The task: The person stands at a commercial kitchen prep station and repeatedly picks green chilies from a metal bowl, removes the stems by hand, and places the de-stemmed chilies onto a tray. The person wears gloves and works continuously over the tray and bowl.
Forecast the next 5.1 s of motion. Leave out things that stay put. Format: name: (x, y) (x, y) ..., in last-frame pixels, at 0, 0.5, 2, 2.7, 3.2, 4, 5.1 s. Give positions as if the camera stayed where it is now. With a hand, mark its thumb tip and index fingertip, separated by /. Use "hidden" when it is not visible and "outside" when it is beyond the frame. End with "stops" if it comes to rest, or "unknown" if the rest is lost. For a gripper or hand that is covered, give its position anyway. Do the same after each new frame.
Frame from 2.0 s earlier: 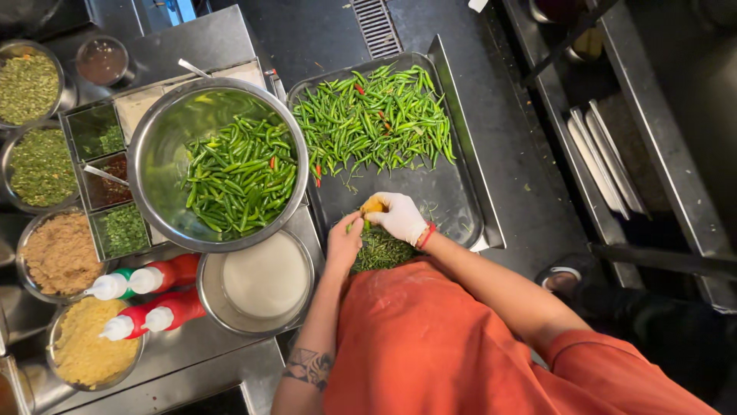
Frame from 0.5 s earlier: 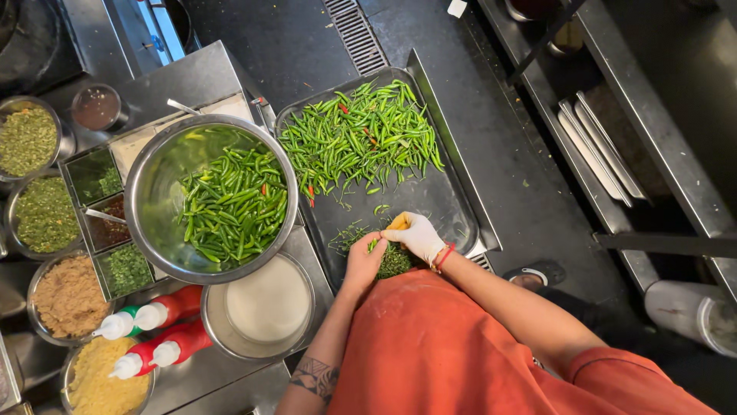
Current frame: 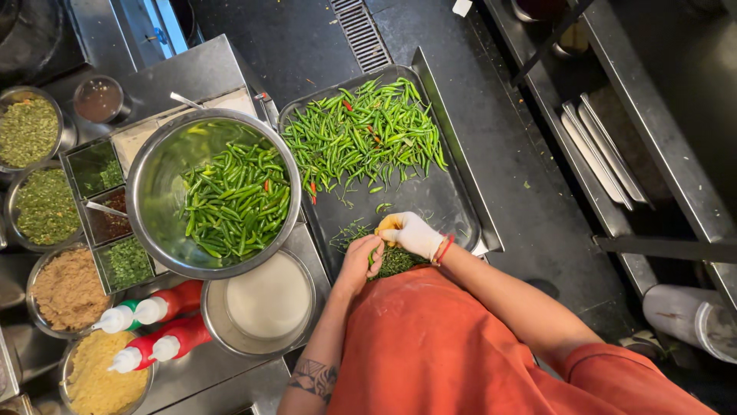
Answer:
handful of green chilies: (372, 257) (367, 253) (363, 236) (360, 233) (359, 233) (364, 246) (343, 235)
left hand: (377, 239)/(378, 251) (371, 236)/(379, 239) (377, 230)/(380, 230) (374, 224)/(373, 232) (372, 224)/(375, 228) (364, 224)/(368, 228) (352, 224)/(353, 226)
right hand: (380, 234)/(377, 234) (390, 208)/(388, 202) (391, 233)/(392, 231) (388, 207)/(392, 205) (378, 210)/(380, 206) (401, 189)/(408, 185) (362, 225)/(362, 220)

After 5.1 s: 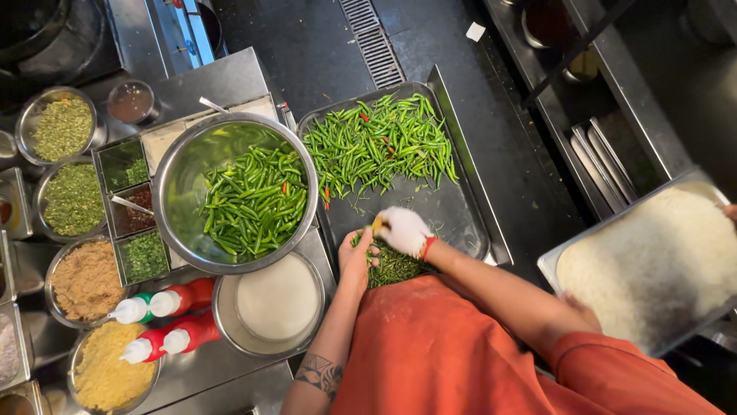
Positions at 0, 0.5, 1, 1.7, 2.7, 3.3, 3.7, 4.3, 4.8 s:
handful of green chilies: (358, 241) (374, 248) (365, 242) (258, 197) hidden hidden hidden hidden hidden
left hand: (368, 231)/(368, 232) (372, 231)/(374, 231) (377, 234)/(377, 237) (283, 187)/(265, 181) (377, 245)/(380, 245) (376, 242)/(377, 242) (389, 234)/(386, 233) (389, 241)/(396, 242) (375, 232)/(379, 235)
right hand: (378, 232)/(378, 227) (388, 183)/(394, 184) (384, 243)/(386, 245) (392, 195)/(391, 191) (377, 193)/(366, 166) (390, 207)/(386, 201) (390, 222)/(387, 220) (382, 207)/(386, 198) (383, 236)/(385, 236)

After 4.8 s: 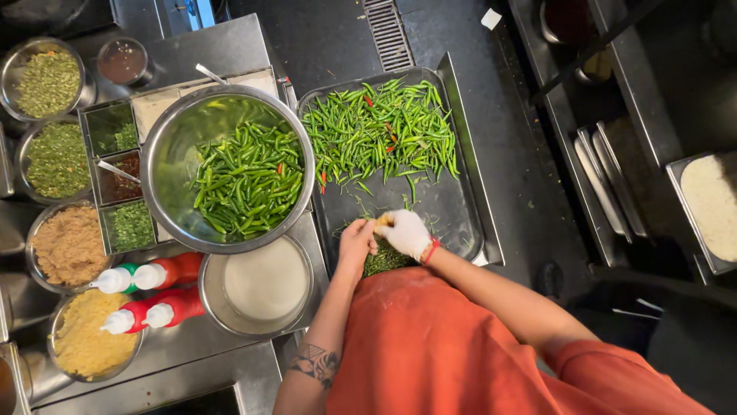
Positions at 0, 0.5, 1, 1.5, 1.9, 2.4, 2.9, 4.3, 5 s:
handful of green chilies: (376, 246) (373, 241) (360, 245) (366, 246) (371, 248) (377, 225) hidden (358, 241) (366, 234)
left hand: (373, 222)/(376, 225) (372, 231)/(375, 239) (361, 229)/(367, 233) (376, 232)/(379, 236) (371, 232)/(377, 240) (389, 221)/(392, 223) (392, 227)/(394, 239) (354, 221)/(358, 228) (378, 229)/(382, 227)
right hand: (380, 226)/(383, 227) (377, 225)/(377, 222) (372, 193)/(375, 190) (381, 225)/(382, 219) (395, 210)/(396, 210) (402, 226)/(405, 229) (398, 225)/(395, 226) (390, 189)/(401, 178) (386, 225)/(385, 222)

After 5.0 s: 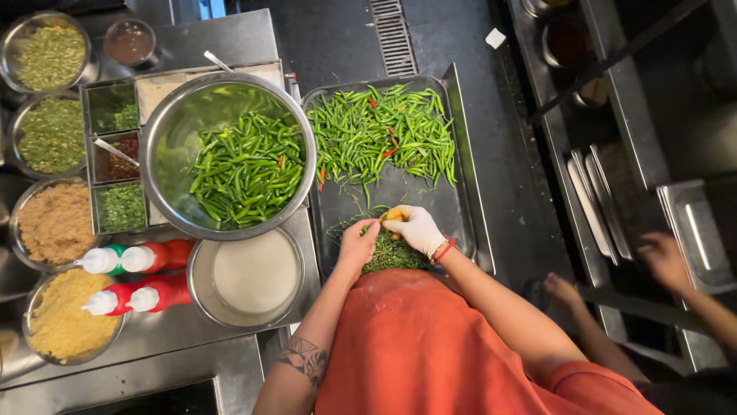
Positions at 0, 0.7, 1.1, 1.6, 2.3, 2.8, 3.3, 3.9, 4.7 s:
handful of green chilies: (364, 231) (368, 239) (366, 242) (354, 228) (347, 229) (355, 239) (363, 250) (362, 248) (352, 240)
left hand: (377, 226)/(381, 225) (379, 236)/(381, 241) (366, 228)/(373, 227) (364, 220)/(366, 222) (361, 224)/(364, 221) (373, 234)/(374, 239) (366, 227)/(370, 230) (369, 229)/(371, 231) (358, 224)/(360, 226)
right hand: (385, 223)/(384, 220) (382, 230)/(380, 230) (392, 208)/(394, 200) (373, 233)/(375, 230) (368, 223)/(368, 225) (372, 225)/(376, 227) (376, 189)/(383, 193) (374, 241)/(374, 248) (370, 239)/(370, 245)

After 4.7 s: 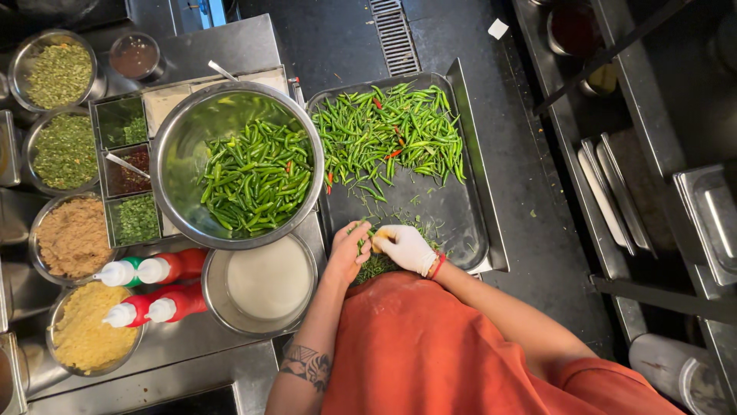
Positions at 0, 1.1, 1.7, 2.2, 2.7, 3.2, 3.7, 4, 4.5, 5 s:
handful of green chilies: (362, 242) (360, 241) (360, 235) (367, 245) (363, 241) (371, 244) (370, 249) (322, 215) hidden hidden
green chili: hidden hidden hidden hidden hidden hidden hidden (389, 170) (387, 219) (406, 243)
left hand: (367, 226)/(368, 227) (358, 220)/(361, 227) (370, 225)/(374, 228) (368, 227)/(372, 233) (367, 223)/(368, 226) (376, 227)/(380, 231) (373, 231)/(375, 237) (327, 196)/(331, 199) (372, 218)/(374, 199) (386, 225)/(392, 230)
right hand: (379, 240)/(379, 246) (381, 223)/(386, 224) (374, 235)/(377, 238) (377, 223)/(375, 222) (382, 207)/(387, 206) (380, 219)/(377, 221) (381, 209)/(382, 207) (392, 194)/(395, 188) (399, 222)/(398, 221) (401, 219)/(395, 220)

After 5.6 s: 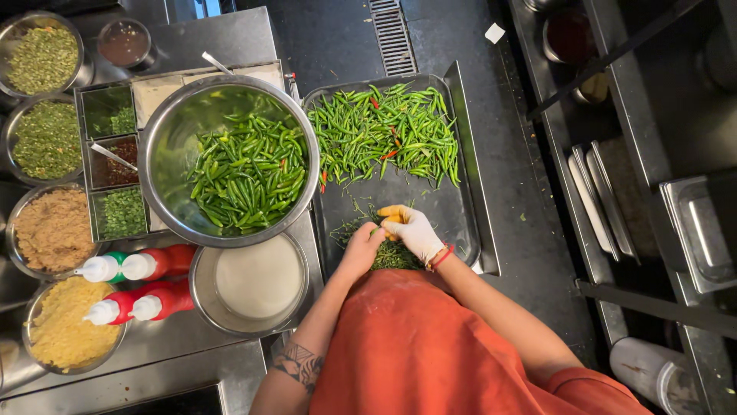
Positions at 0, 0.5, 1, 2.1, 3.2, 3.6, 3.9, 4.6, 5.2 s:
handful of green chilies: (372, 234) (368, 235) (364, 235) (357, 245) (361, 243) (360, 246) (361, 238) (367, 250) (350, 234)
left hand: (383, 231)/(381, 237) (374, 231)/(367, 233) (375, 234)/(372, 237) (361, 228)/(364, 242) (361, 230)/(369, 236) (361, 229)/(367, 231) (366, 227)/(369, 227) (372, 234)/(373, 238) (362, 230)/(365, 231)
right hand: (385, 222)/(381, 214) (390, 229)/(386, 225) (377, 166)/(382, 161) (365, 177)/(361, 170) (376, 209)/(372, 199) (388, 196)/(394, 196) (374, 234)/(378, 234) (375, 202)/(374, 197) (367, 222)/(368, 223)

